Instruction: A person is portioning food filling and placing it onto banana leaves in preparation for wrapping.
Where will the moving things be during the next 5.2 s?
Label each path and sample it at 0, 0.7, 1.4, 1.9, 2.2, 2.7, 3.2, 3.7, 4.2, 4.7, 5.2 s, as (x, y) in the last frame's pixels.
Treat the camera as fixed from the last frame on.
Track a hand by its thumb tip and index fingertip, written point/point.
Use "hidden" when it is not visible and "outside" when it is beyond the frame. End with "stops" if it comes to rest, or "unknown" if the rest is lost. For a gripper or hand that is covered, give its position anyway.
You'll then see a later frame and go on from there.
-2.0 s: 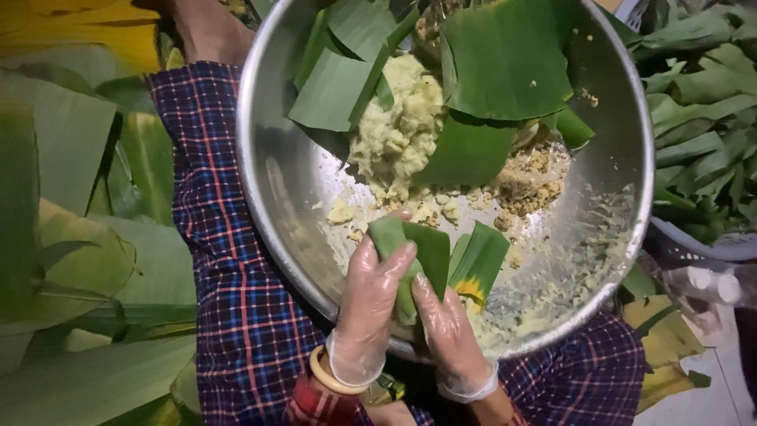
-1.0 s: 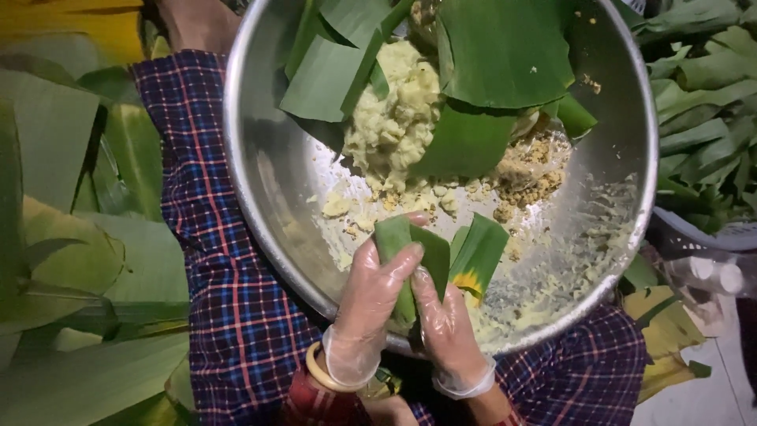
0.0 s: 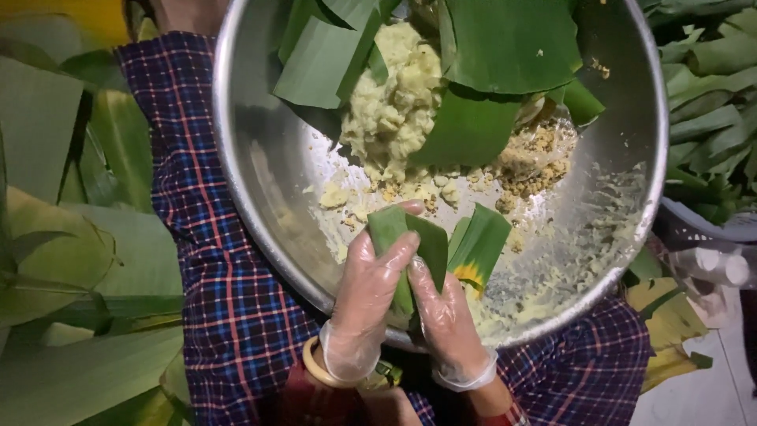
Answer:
right hand: (415, 268)/(392, 267) (416, 271)/(394, 266) (415, 272)/(394, 269) (416, 271)/(392, 268) (416, 269)/(389, 273) (415, 271)/(391, 279) (410, 283)/(394, 269) (406, 303)/(405, 261) (403, 302)/(403, 259) (411, 304)/(408, 260) (394, 316)/(407, 260)

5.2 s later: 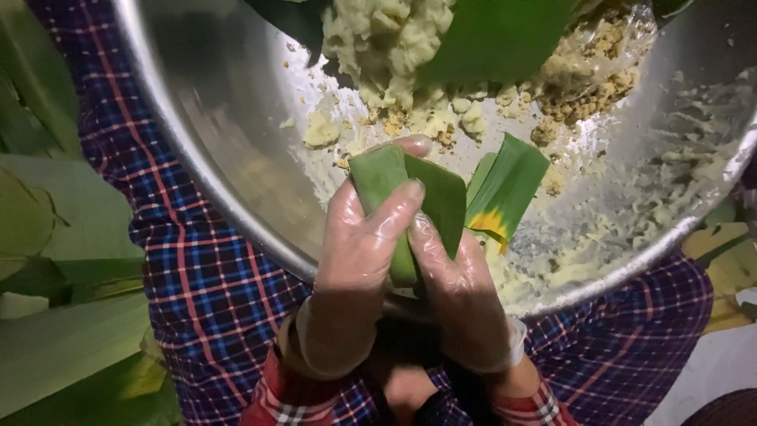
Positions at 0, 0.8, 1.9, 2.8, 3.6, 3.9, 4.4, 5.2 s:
right hand: (399, 275)/(413, 210) (421, 258)/(412, 210) (418, 263)/(413, 218) (416, 265)/(408, 214) (420, 232)/(396, 228) (408, 262)/(402, 217) (424, 229)/(395, 241) (407, 256)/(390, 221)

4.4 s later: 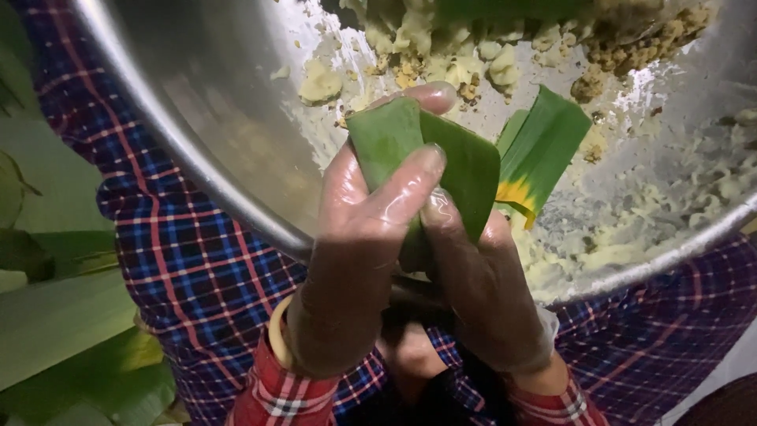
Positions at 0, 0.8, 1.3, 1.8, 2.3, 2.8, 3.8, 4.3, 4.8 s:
left hand: (434, 174)/(445, 111) (427, 171)/(438, 114) (429, 168)/(438, 102) stops
right hand: (440, 205)/(405, 217) (419, 235)/(398, 192) (423, 215)/(397, 199) (422, 215)/(401, 185) (417, 226)/(397, 201) (428, 202)/(387, 187) (420, 225)/(410, 174) (414, 249)/(420, 185) (423, 239)/(419, 182)

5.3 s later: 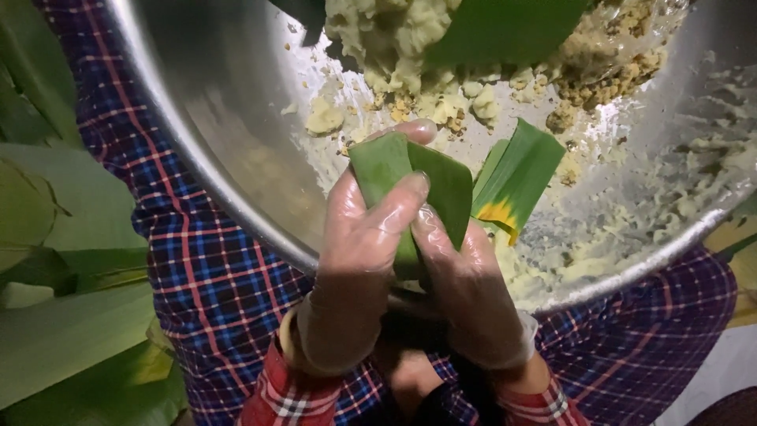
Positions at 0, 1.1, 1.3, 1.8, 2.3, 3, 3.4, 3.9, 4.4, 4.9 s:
left hand: (425, 193)/(429, 139) (426, 196)/(433, 142) (421, 198)/(432, 144) (420, 200)/(429, 147) (428, 192)/(440, 163) (423, 202)/(432, 139) (424, 201)/(434, 141) (425, 202)/(433, 141) (427, 200)/(435, 143) (426, 199)/(437, 147)
right hand: (423, 262)/(417, 208) (413, 250)/(405, 205) (427, 224)/(398, 232) (425, 228)/(392, 222) (426, 227)/(405, 243) (427, 222)/(396, 243) (426, 226)/(400, 246) (427, 225)/(398, 237) (429, 221)/(397, 245) (429, 223)/(399, 245)

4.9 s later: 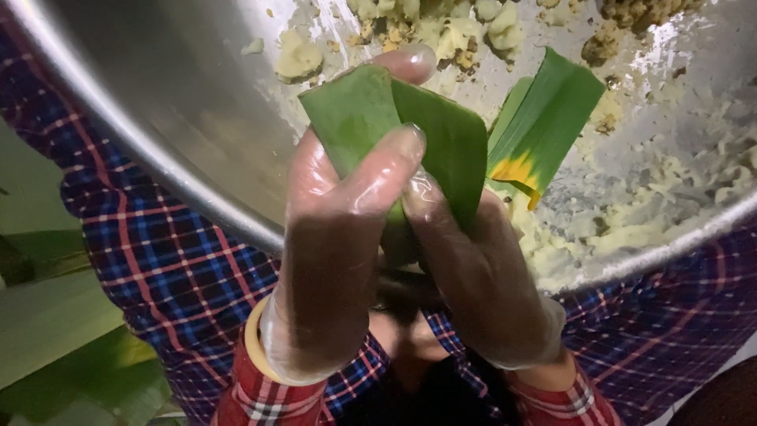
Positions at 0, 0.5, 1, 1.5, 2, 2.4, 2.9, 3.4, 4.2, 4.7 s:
left hand: (411, 161)/(427, 85) (416, 164)/(427, 74) (412, 160)/(427, 81) (416, 169)/(432, 77) (413, 160)/(428, 73) (418, 165)/(434, 75) (425, 162)/(433, 76) (425, 165)/(429, 70) (426, 165)/(436, 69) (432, 172)/(443, 73)
right hand: (420, 192)/(386, 218) (421, 193)/(386, 227) (420, 194)/(388, 222) (422, 192)/(385, 224) (411, 211)/(400, 252) (414, 205)/(408, 262) (421, 204)/(409, 249) (419, 207)/(429, 274) (414, 207)/(405, 262) (420, 198)/(402, 249)

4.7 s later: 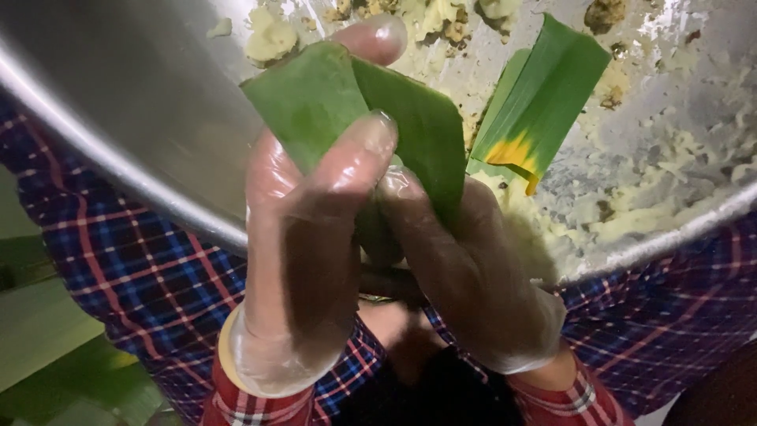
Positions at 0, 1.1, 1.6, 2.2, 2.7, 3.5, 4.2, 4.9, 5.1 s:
left hand: (392, 157)/(406, 41) (389, 150)/(394, 39) (381, 156)/(397, 44) (381, 146)/(397, 48) (381, 146)/(400, 62) (380, 139)/(396, 64) (377, 146)/(397, 42) (382, 149)/(397, 52) (381, 142)/(399, 59)
right hand: (394, 187)/(379, 242) (395, 192)/(393, 249) (392, 196)/(395, 238) (393, 199)/(383, 249) (389, 196)/(366, 210) (387, 186)/(357, 133) (383, 199)/(380, 261) (386, 189)/(362, 211) (382, 197)/(379, 237)

